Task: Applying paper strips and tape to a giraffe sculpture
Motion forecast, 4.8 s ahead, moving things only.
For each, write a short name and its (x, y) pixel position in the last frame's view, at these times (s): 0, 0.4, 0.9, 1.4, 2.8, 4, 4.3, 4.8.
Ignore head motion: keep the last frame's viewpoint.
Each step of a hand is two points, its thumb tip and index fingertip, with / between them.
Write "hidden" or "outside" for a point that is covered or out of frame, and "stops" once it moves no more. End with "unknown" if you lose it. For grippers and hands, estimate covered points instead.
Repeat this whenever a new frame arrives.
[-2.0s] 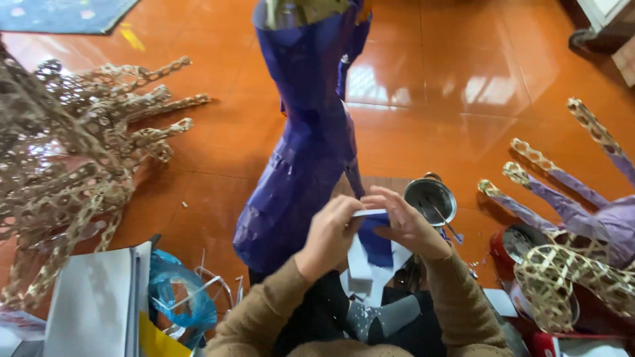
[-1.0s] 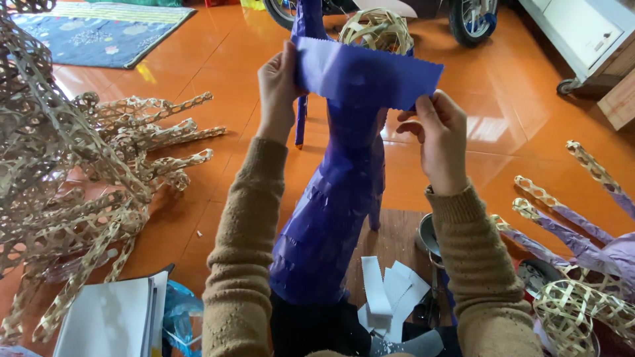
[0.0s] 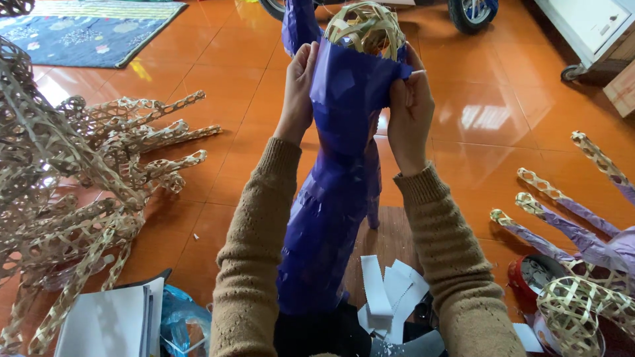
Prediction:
purple paper-covered giraffe sculpture with gold muzzle: (339, 177) (339, 177) (339, 177) (339, 177) (339, 184) (379, 152) (379, 156) (378, 164)
left hand: (315, 47)/(322, 64) (321, 52)/(331, 43) (299, 60)/(308, 46) (298, 75)/(342, 78) (348, 311)/(350, 302) (352, 189)/(360, 193) (354, 191)/(360, 190) (376, 256)/(357, 237)
right hand: (394, 81)/(396, 93) (396, 81)/(397, 83) (408, 91)/(417, 66) (411, 87)/(419, 66) (376, 219)/(372, 209) (354, 223)/(367, 213) (367, 223)/(373, 218) (400, 227)/(403, 206)

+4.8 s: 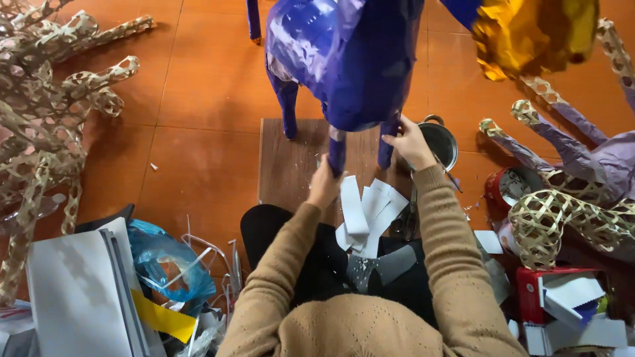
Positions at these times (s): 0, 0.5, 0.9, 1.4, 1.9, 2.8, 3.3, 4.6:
purple paper-covered giraffe sculpture with gold muzzle: (357, 60) (348, 59) (346, 60) (344, 96) stops
purple paper strip with white back: (353, 207) (353, 207) (353, 207) (353, 207) (352, 192) (346, 199) (341, 202) (343, 191)
thin glue applicator stick: (427, 166) (427, 166) (427, 166) (427, 166) (427, 166) (418, 169) (405, 169) (362, 237)
left hand: (351, 174)/(330, 154) (316, 152)/(305, 130) (314, 156)/(303, 126) (322, 204)/(320, 198) (331, 212)/(328, 210) (334, 215)/(331, 218) (336, 229)/(330, 220) (331, 218)/(333, 216)
right hand: (379, 143)/(385, 117) (367, 136)/(374, 118) (366, 142)/(378, 116) (354, 215)/(352, 212) (349, 219)/(351, 218) (425, 200)/(422, 190) (409, 201)/(400, 200) (382, 274)/(377, 270)

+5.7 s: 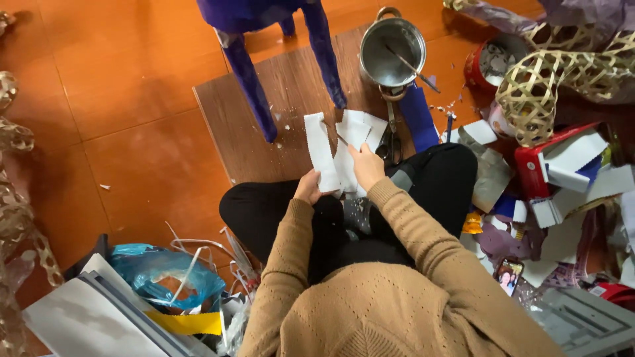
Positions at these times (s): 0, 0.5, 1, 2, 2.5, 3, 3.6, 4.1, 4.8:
purple paper-covered giraffe sculpture with gold muzzle: (256, 18) (256, 18) (256, 18) outside hidden hidden hidden hidden hidden
purple paper strip with white back: (320, 152) (322, 153) (331, 133) (316, 171) (265, 116) outside hidden hidden outside
thin glue applicator stick: (342, 141) (393, 84) (419, 122) stops
left hand: (319, 170)/(320, 164) (318, 158)/(324, 149) (305, 120)/(316, 141) (248, 109)/(213, 79) (189, 169)/(178, 170) unknown
right hand: (355, 154)/(346, 147) (409, 119)/(408, 105) (351, 140)/(347, 139) (339, 143)/(336, 147) (377, 48)/(389, 58) unknown

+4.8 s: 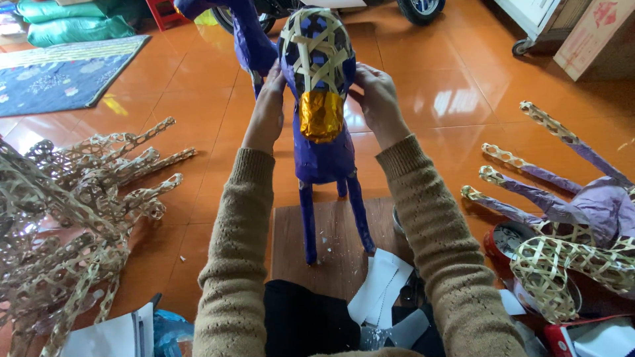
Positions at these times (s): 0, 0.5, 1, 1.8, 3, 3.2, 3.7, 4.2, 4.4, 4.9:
purple paper-covered giraffe sculpture with gold muzzle: (323, 141) (323, 141) (322, 153) (331, 170) (333, 191) stops
purple paper strip with white back: (375, 288) (375, 288) (375, 288) (375, 288) (356, 292) (353, 291) (355, 293) stops
thin glue applicator stick: (422, 234) (422, 234) (422, 234) (422, 234) (415, 251) (409, 259) (358, 277) (358, 276) (359, 271) (374, 289)
left hand: (284, 70)/(284, 56) (273, 86)/(287, 60) (312, 201)/(287, 165) (320, 211)/(287, 178) (359, 313)/(351, 313) (358, 309)/(351, 311) (363, 311)/(355, 314) (357, 315)/(350, 312) stops
right hand: (356, 66)/(344, 63) (361, 90)/(348, 67) (372, 59)/(370, 64) (393, 148)/(385, 129) (423, 273)/(422, 264) (425, 283)/(419, 276) (378, 289)/(370, 283) (380, 298)/(368, 287) (381, 299)/(369, 285) (382, 303)/(374, 290)

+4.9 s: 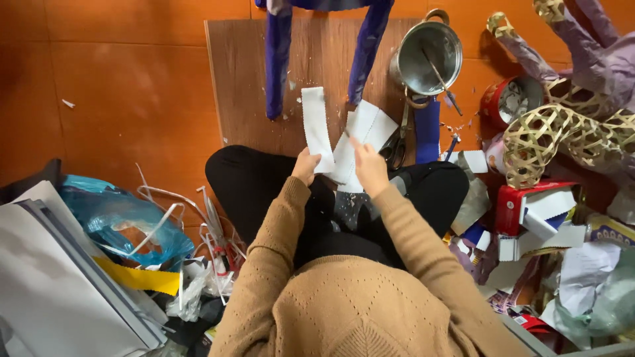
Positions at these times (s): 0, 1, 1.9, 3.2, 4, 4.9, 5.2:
purple paper strip with white back: (316, 129) (321, 91) (356, 119) hidden hidden hidden hidden
thin glue applicator stick: (350, 137) (348, 149) (448, 85) stops
left hand: (320, 156)/(315, 145) (303, 88)/(310, 79) (331, 97)/(347, 89) unknown
right hand: (358, 152)/(350, 137) (376, 185)/(366, 168) (394, 128)/(393, 120) unknown

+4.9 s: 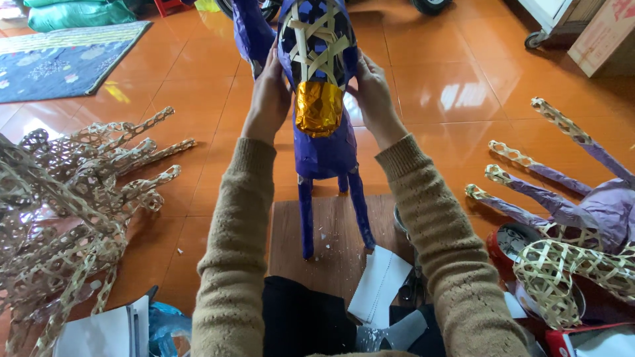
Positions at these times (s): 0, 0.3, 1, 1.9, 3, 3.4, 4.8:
purple paper strip with white back: (370, 284) (370, 284) (370, 284) (368, 282) (367, 298) (343, 287) (342, 276)
thin glue applicator stick: (427, 233) (427, 233) (427, 233) (427, 233) (425, 231) (408, 237) (342, 253)
left hand: (278, 51)/(287, 33) (276, 56)/(297, 49) (273, 186)/(279, 181) (357, 305)/(356, 297) (350, 309)/(352, 305) (338, 298)/(335, 297) (344, 304)/(334, 297)
right hand: (342, 71)/(343, 40) (364, 63)/(364, 36) (376, 221)/(373, 212) (364, 305)/(362, 301) (439, 246)/(439, 247) (428, 269)/(427, 259) (362, 280)/(356, 269)

